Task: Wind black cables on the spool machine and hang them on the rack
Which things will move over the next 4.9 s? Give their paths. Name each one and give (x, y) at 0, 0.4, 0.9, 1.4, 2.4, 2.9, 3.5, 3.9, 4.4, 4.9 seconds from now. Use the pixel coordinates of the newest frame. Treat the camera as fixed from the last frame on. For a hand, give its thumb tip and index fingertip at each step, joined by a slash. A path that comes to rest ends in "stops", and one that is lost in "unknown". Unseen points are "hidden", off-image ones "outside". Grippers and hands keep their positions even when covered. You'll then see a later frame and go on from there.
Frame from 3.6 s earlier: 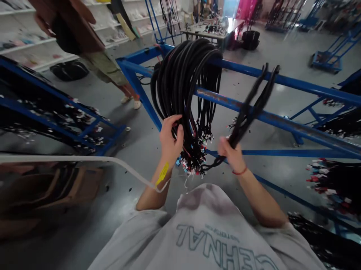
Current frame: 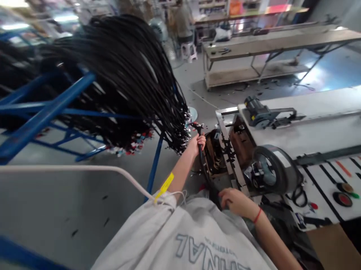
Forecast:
black cable harness with connectors: (208, 176) (235, 160) (283, 182) (310, 190) (245, 167) (256, 171) (252, 168) (246, 172) (253, 166) (254, 165)
left hand: (201, 135)/(204, 133) (221, 163)/(213, 172) (268, 187)/(257, 190) (243, 173)/(236, 176) (235, 166)/(235, 170) (251, 170)/(253, 174) (251, 172)/(249, 171) (238, 176)/(233, 179) (249, 162)/(247, 168) (248, 163)/(246, 169)
right hand: (227, 202)/(222, 211) (250, 152)/(237, 147) (303, 164)/(297, 158) unknown

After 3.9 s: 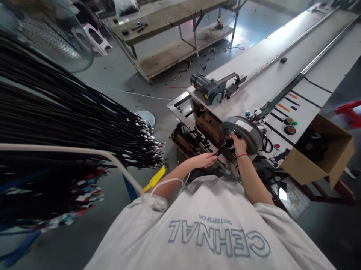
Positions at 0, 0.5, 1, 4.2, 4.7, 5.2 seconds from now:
black cable harness with connectors: (222, 149) (226, 140) (226, 139) hidden (195, 161) (209, 157)
left hand: (217, 156)/(214, 162) (221, 139)/(222, 145) (221, 140)/(221, 145) unknown

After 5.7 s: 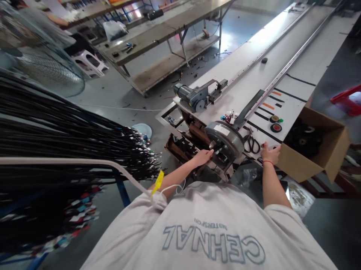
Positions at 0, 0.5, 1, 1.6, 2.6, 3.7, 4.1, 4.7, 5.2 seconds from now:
black cable harness with connectors: (216, 149) (212, 155) (211, 153) (204, 162) (213, 150) (212, 151) (211, 151) (200, 166) (201, 164)
left hand: (215, 150)/(209, 160) (209, 156)/(204, 165) (208, 157)/(205, 166) (198, 169)/(196, 178) (210, 157)/(208, 164) unknown

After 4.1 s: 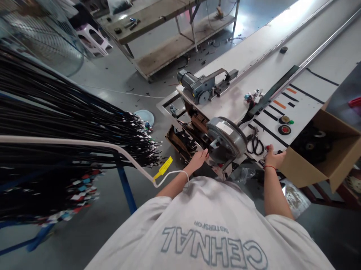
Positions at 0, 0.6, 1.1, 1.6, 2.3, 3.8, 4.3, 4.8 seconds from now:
black cable harness with connectors: (212, 148) (198, 161) (200, 160) (245, 119) (250, 118) (255, 112) (257, 116) (255, 113)
left hand: (208, 150)/(207, 160) (190, 173)/(186, 177) (197, 166)/(194, 171) (207, 157)/(205, 161) (198, 168)/(193, 171) (211, 145)/(212, 151) (217, 149)/(212, 153) (215, 158)/(213, 158)

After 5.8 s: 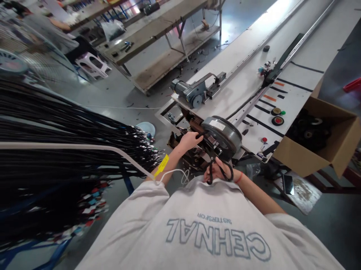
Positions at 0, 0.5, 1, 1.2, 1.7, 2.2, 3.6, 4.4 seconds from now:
black cable harness with connectors: (240, 109) (238, 110) (239, 109) (240, 109) (241, 108) (239, 107) (241, 112) (247, 110)
black-handled scissors: (217, 167) (244, 174) (262, 160) (254, 142) (250, 137) stops
left hand: (203, 137)/(199, 141) (201, 144)/(196, 144) unknown
right hand: (215, 156)/(211, 171) (242, 160)/(241, 179) (263, 149)/(257, 164) (248, 142)/(252, 149) (244, 144)/(244, 146) (208, 140)/(209, 141) (277, 123)/(282, 115) (276, 122)/(283, 114)

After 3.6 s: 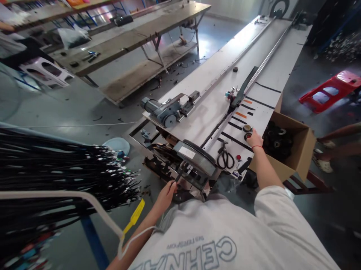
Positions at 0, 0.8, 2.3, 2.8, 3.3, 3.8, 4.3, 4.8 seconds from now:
black cable harness with connectors: (214, 131) (219, 130) (219, 124) (218, 126) (218, 125) (219, 123) (220, 120) (220, 120)
left hand: (178, 182)/(178, 186) (189, 190)/(186, 194) (184, 174)/(185, 176) (184, 180)/(185, 177) (179, 191)/(178, 197) (178, 190)/(177, 196) (186, 179)/(185, 182) (177, 168)/(176, 161)
right hand: (250, 138)/(253, 129) (249, 137)/(254, 129) (186, 167)/(184, 160) (176, 173)/(180, 176) (239, 153)/(253, 154) (240, 153)/(251, 156) stops

